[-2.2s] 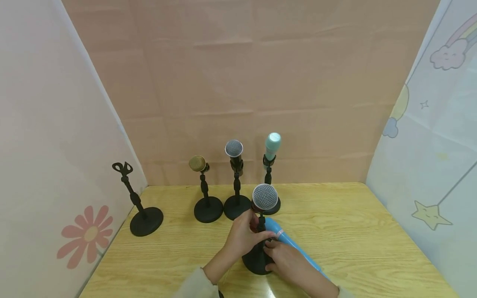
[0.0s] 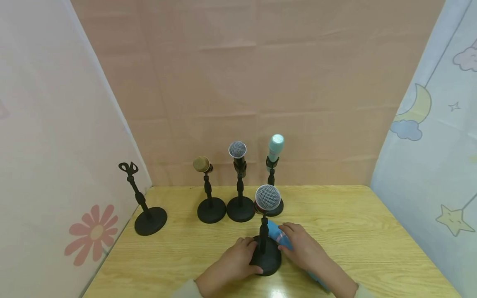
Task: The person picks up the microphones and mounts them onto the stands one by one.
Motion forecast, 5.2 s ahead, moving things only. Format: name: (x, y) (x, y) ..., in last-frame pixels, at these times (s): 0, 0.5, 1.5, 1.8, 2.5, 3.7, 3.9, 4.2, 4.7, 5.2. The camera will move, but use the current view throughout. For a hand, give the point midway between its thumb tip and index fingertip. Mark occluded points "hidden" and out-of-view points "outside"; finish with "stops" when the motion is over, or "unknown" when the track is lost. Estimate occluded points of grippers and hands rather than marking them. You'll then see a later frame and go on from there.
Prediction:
blue microphone: (295, 252) (296, 253) (307, 254) (312, 250) (320, 241) (332, 235) (334, 234) (335, 236) (336, 239) (338, 243)
red microphone with silver head: (267, 199) (267, 199) (284, 190) (290, 188) (296, 178) (308, 165) (309, 162) (309, 158) stops
black microphone stand: (264, 235) (264, 234) (279, 225) (285, 222) (291, 211) (303, 196) (303, 193) (303, 189) stops
left hand: (264, 263) (265, 263) (278, 252) (284, 247) (289, 234) (300, 221) (301, 218) (300, 215) (299, 215) (284, 219)
right hand: (283, 241) (289, 247) (303, 241) (300, 234) (298, 237) (306, 221) (306, 218) (307, 213) (307, 209) (314, 208)

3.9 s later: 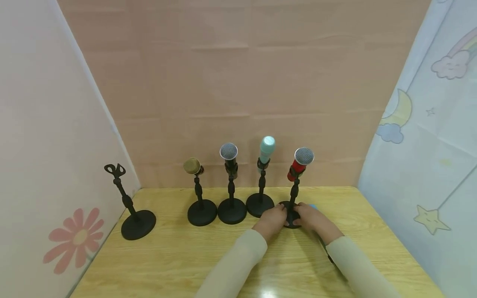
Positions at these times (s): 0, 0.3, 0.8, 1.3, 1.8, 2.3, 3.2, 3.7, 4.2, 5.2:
blue microphone: (323, 234) (324, 236) (326, 240) stops
left hand: (292, 219) (291, 216) (290, 217) (275, 220) (240, 221) (213, 220) (168, 223) (155, 224) (140, 228) (138, 225)
right hand: (297, 219) (297, 214) (298, 210) (304, 209) (314, 217) (321, 226) (327, 238) stops

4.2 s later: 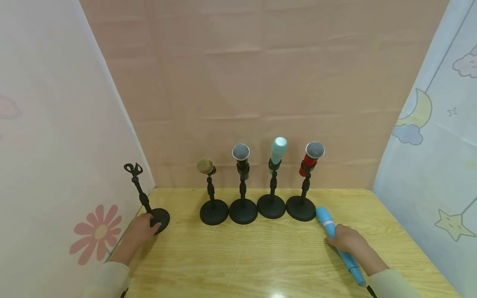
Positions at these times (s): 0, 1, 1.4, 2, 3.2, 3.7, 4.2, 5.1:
blue microphone: (339, 244) (341, 244) (344, 238) (343, 232) (339, 223) (336, 218) (333, 215) (326, 211)
black microphone stand: (145, 203) (146, 203) (147, 203) (151, 207) (163, 213) (172, 218) (181, 221) (196, 224)
left hand: (155, 225) (154, 222) (155, 222) (160, 225) (172, 233) (182, 239) (190, 243) (205, 247)
right hand: (339, 242) (340, 240) (344, 232) (342, 224) (340, 216) (337, 212) (334, 210) (326, 206)

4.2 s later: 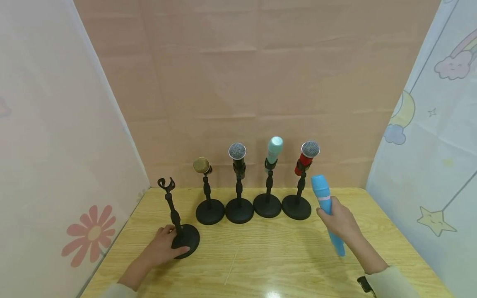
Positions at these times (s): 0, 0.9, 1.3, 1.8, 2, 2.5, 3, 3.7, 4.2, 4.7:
blue microphone: (328, 214) (322, 210) (319, 207) (315, 205) (312, 202) (308, 195) (302, 191) (295, 185) (289, 180) (283, 175)
black microphone stand: (177, 221) (192, 224) (200, 225) (208, 225) (212, 226) (219, 226) (228, 226) (240, 227) (248, 228) (256, 228)
left hand: (186, 243) (201, 247) (207, 249) (217, 249) (220, 249) (226, 249) (235, 250) (247, 250) (256, 251) (262, 251)
right hand: (329, 208) (322, 205) (318, 203) (314, 200) (312, 198) (308, 193) (302, 188) (294, 183) (286, 181) (278, 176)

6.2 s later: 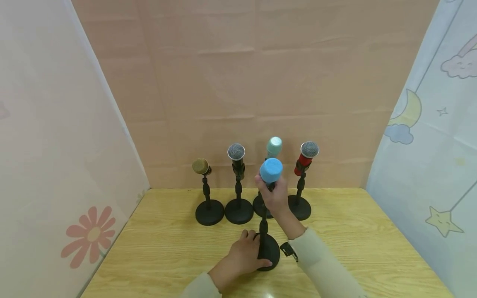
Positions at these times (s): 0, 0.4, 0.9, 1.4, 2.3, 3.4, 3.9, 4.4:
left hand: (270, 254) (269, 252) (270, 253) (269, 254) (262, 232) (272, 228) stops
right hand: (260, 177) (258, 183) (258, 186) (265, 191) (275, 219) (267, 246) (269, 255) (270, 256)

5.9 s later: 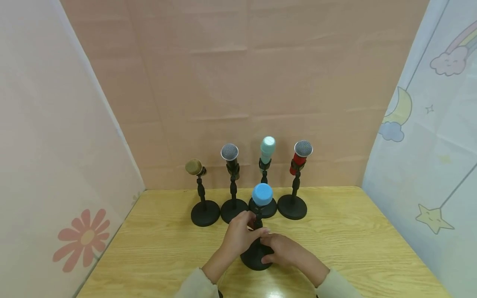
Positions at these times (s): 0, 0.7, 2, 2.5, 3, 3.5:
blue microphone: (262, 198) (262, 197) (263, 197) (262, 197) (252, 196) (234, 198)
black microphone stand: (258, 233) (258, 232) (258, 232) (258, 232) (250, 232) (236, 234)
left hand: (267, 230) (268, 230) (268, 232) (259, 253) (252, 255) (239, 257)
right hand: (264, 256) (263, 257) (264, 256) (265, 255) (257, 255) (243, 257)

